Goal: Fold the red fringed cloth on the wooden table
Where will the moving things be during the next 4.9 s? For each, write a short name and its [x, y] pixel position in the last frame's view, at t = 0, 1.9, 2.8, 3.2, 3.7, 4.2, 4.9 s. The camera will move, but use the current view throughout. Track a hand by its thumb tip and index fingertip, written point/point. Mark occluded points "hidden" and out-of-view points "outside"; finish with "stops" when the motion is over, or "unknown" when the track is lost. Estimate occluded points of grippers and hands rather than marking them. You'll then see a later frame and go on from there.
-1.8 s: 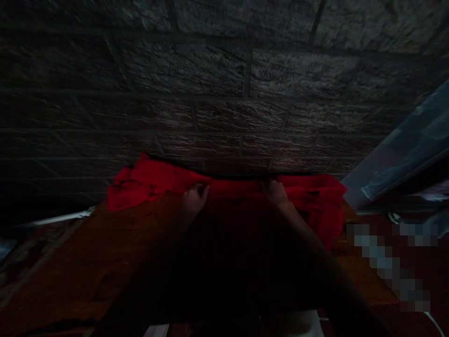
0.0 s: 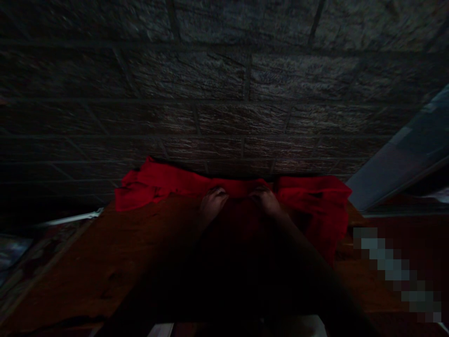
red fringed cloth: [240, 193] [245, 195] [238, 203] [239, 208] [237, 211] [240, 209] [244, 206]
left hand: [227, 197]/[230, 198] [243, 201]/[240, 205] [231, 249]/[236, 243] [237, 244]/[238, 238] [237, 245]/[237, 246] [236, 244]/[238, 243] [238, 247]/[242, 249]
right hand: [251, 197]/[247, 198] [254, 216]/[252, 216] unknown

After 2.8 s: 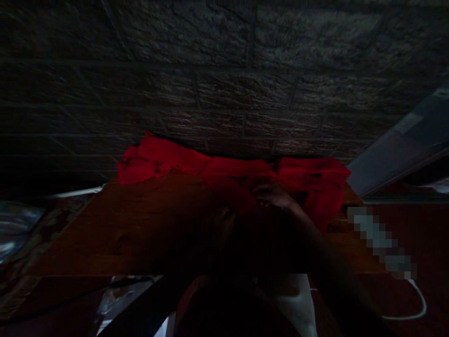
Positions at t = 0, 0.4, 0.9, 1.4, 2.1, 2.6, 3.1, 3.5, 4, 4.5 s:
red fringed cloth: [237, 178] [237, 188] [233, 192] [241, 189] [249, 182] [251, 190] [248, 193] [248, 185] [247, 161] [247, 161]
left hand: [229, 220]/[234, 215] [235, 216]/[236, 211] [235, 216]/[235, 218] [234, 216]/[235, 216] [236, 218]/[240, 220] [241, 220]/[242, 218] [240, 219]/[241, 218] [238, 217]/[240, 216] [237, 223]/[238, 225] [261, 200]/[258, 184]

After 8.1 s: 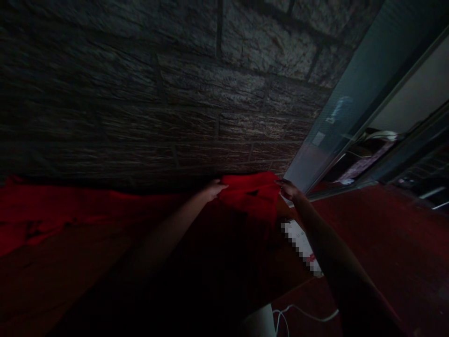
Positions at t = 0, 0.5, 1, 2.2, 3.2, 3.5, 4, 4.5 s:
left hand: [233, 185]/[230, 182] [229, 187]/[224, 186] [242, 201]/[241, 194] [251, 216]/[252, 210] [241, 199]/[239, 185] [245, 228]/[243, 220] [238, 262]/[231, 270] [255, 228]/[254, 210]

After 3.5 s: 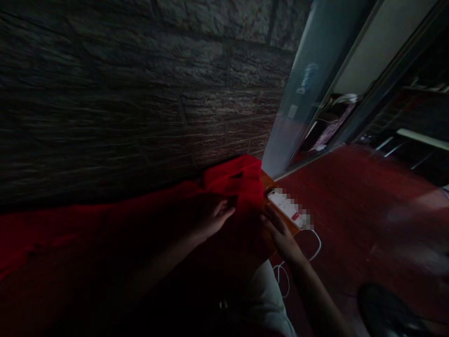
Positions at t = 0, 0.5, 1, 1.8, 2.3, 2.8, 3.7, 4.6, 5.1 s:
left hand: [234, 208]/[231, 202] [232, 238]/[227, 247] [243, 205]/[240, 190] [146, 236]/[159, 229] [86, 244]/[101, 236] [108, 237]/[108, 225] [115, 236]/[111, 220] [106, 231]/[111, 214] [112, 231]/[109, 215]
right hand: [263, 212]/[264, 199] [259, 232]/[254, 221] [244, 201]/[246, 187] unknown

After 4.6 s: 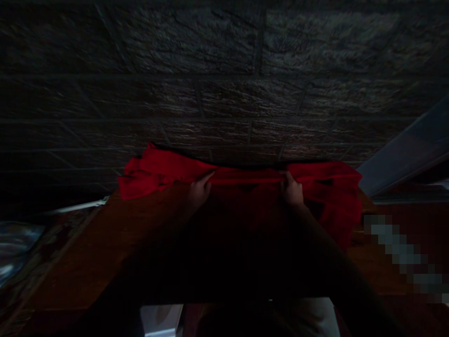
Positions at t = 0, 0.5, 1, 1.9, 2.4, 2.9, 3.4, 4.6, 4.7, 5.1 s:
left hand: [211, 182]/[214, 172] [214, 184]/[213, 172] [219, 173]/[220, 173] [220, 174]/[219, 171] [236, 173]/[233, 160] [237, 180]/[229, 166] [231, 174]/[231, 164] [241, 212]/[248, 196] [241, 212]/[247, 194] [245, 232]/[240, 228]
right hand: [282, 181]/[279, 173] [282, 183]/[277, 176] [273, 173]/[276, 166] [265, 176]/[261, 168] [249, 170]/[254, 163] [251, 172]/[263, 164] [257, 171]/[262, 161] [260, 206]/[258, 205] [261, 210]/[259, 207] [258, 209]/[260, 212]

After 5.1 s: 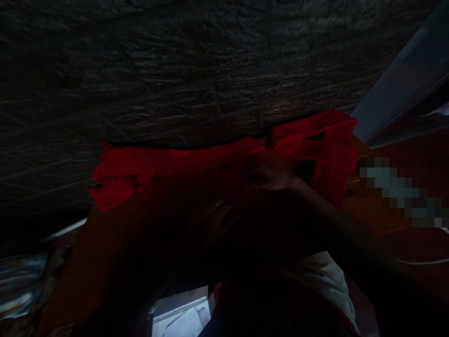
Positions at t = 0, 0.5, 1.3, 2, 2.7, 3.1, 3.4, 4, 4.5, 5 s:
left hand: [235, 212]/[230, 209] [236, 221]/[242, 217] [236, 209]/[236, 210] [223, 197]/[223, 195] [227, 182]/[232, 170] [226, 182]/[230, 169] [224, 182]/[229, 169] stops
right hand: [244, 186]/[248, 188] [241, 184]/[245, 188] [244, 183]/[245, 186] [251, 171]/[251, 173] [246, 178]/[246, 175] [250, 179]/[248, 180] [251, 180]/[250, 180] [249, 175]/[248, 173] [253, 181]/[249, 182] [245, 165]/[240, 163]

